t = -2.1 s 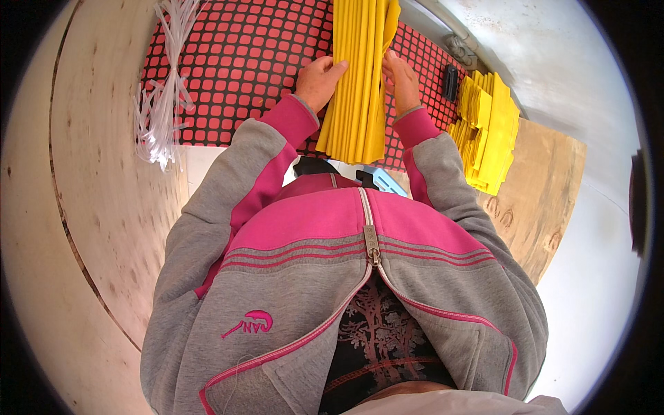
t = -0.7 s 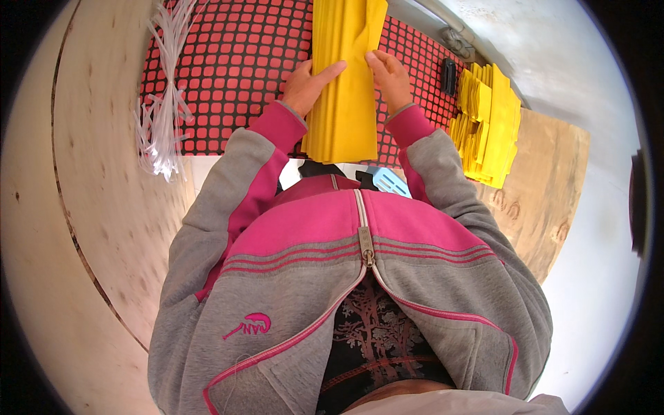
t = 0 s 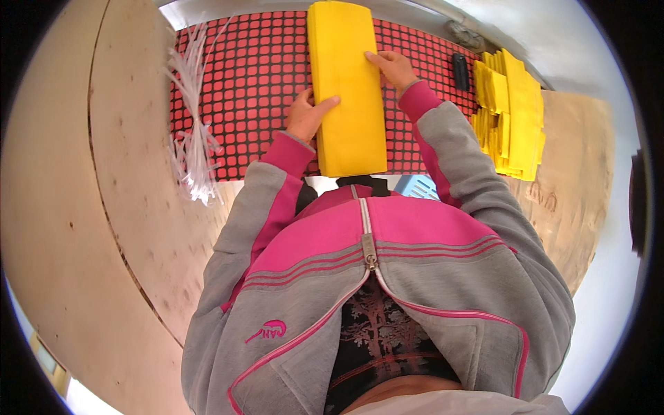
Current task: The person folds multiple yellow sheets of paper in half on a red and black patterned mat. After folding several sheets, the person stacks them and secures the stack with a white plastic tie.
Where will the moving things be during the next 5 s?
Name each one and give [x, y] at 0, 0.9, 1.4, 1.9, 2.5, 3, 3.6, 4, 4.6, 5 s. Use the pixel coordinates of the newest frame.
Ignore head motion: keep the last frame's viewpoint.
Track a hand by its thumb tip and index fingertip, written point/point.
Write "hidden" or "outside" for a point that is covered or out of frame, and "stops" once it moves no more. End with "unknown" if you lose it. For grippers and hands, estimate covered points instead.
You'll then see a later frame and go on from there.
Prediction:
bundle of white plastic ties: [196, 124] [183, 118] [186, 144] [174, 136] [193, 112] stops
single white plastic tie: hidden hidden [214, 82] [261, 57] [340, 71] [353, 91] [347, 77] [344, 83] [339, 83] [338, 85]
left hand: [336, 98]/[324, 90] [194, 106]/[181, 111] [197, 136]/[194, 132] [178, 128]/[180, 134] [230, 95]/[222, 88] [315, 78]/[336, 75] [298, 71]/[302, 76] [298, 80]/[300, 84] stops
right hand: [368, 55]/[371, 59] [336, 74]/[335, 61] [234, 64]/[228, 82] [343, 10]/[322, 13] [427, 75]/[411, 74] [418, 72]/[401, 81] [405, 64]/[389, 69] [389, 69]/[382, 75] [377, 86]/[377, 91] [375, 89]/[376, 96]

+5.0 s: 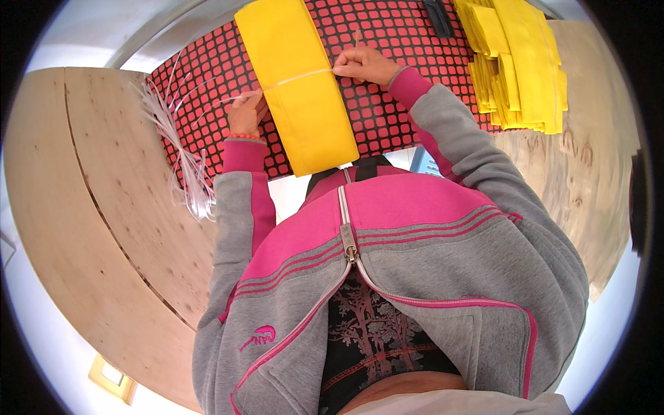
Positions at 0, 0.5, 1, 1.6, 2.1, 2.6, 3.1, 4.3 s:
stack of folded yellow sheets: [298, 84] [298, 83] [299, 83] [300, 83] [300, 82] [263, 50] [318, 96] [310, 99]
single white plastic tie: [298, 77] [297, 78] [298, 76] [299, 76] [299, 75] [280, 77] [292, 72] [309, 69]
left hand: [257, 90]/[261, 91] [259, 88]/[264, 88] [258, 83]/[264, 83] [259, 79]/[271, 76] [259, 82]/[275, 74] [210, 67]/[226, 47] [284, 113]/[295, 93] [305, 73]/[308, 72]
right hand: [335, 69]/[342, 74] [332, 66]/[340, 66] [330, 64]/[338, 70] [331, 63]/[339, 69] [333, 64]/[340, 70] [322, 35]/[326, 36] [342, 64]/[320, 49] [311, 84]/[315, 76]

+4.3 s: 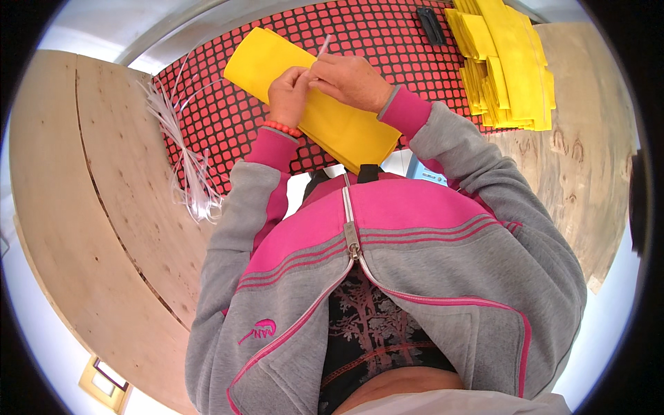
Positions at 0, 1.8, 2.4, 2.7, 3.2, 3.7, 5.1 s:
single white plastic tie: [312, 71] [313, 85] [319, 80] [314, 79] [311, 69] [315, 77] [325, 71]
left hand: [308, 75]/[311, 75] [303, 82]/[311, 71] [303, 86]/[310, 77] [300, 82]/[306, 79] [283, 70]/[289, 69] [317, 75]/[320, 72] [314, 74]/[314, 73]
right hand: [315, 83]/[318, 77] [328, 85]/[332, 85] [327, 71]/[324, 74] [328, 69]/[318, 68] [328, 73]/[330, 69] [320, 79]/[324, 74] [336, 74]/[337, 72]

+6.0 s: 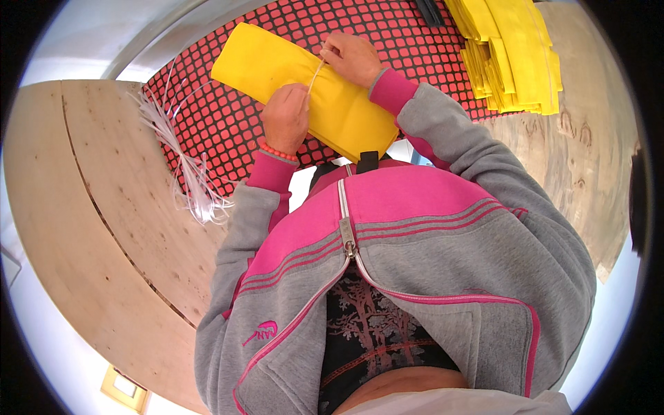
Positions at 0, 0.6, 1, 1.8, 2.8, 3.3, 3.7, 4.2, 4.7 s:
single white plastic tie: [314, 77] [312, 78] [310, 82] [318, 68] [320, 62] [324, 63] [320, 60] [324, 64] [320, 72]
left hand: [307, 92]/[305, 92] [301, 78]/[303, 82] [289, 84]/[293, 88] [320, 71]/[318, 69] [317, 66]/[320, 67] [319, 68]/[318, 70] [320, 66]/[318, 65] [321, 70]/[320, 71] [317, 70]/[314, 70]
right hand: [323, 50]/[331, 52] [311, 59]/[315, 62] [313, 66]/[319, 66] [315, 60]/[320, 63] [327, 65]/[329, 60] [329, 61]/[330, 58] [332, 65]/[342, 65] [318, 49]/[319, 47] [330, 74]/[333, 71]

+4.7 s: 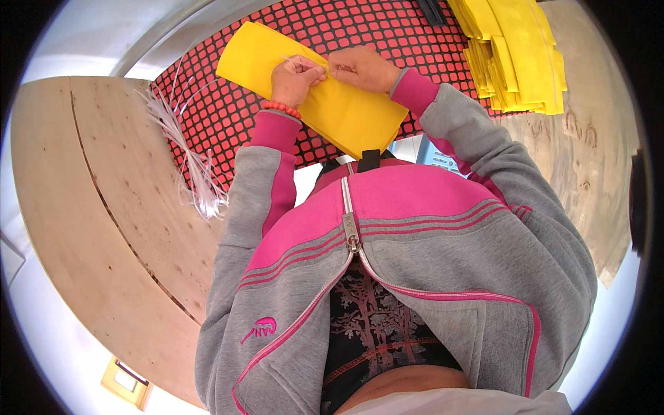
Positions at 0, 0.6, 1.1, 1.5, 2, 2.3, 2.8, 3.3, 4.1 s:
left hand: [321, 69]/[318, 68] [322, 70]/[317, 71] [317, 66]/[318, 67] [315, 66]/[313, 67] [316, 67]/[311, 68] [314, 68]/[311, 69] [314, 68]/[311, 67] [310, 74]/[306, 75] [316, 70]/[311, 69]
right hand: [334, 72]/[336, 70] [327, 61]/[327, 57] [322, 61]/[319, 57] [323, 62]/[320, 60] [322, 64]/[318, 60] [321, 64]/[318, 59] [322, 63]/[319, 60] [326, 54]/[329, 50] [330, 61]/[326, 58]

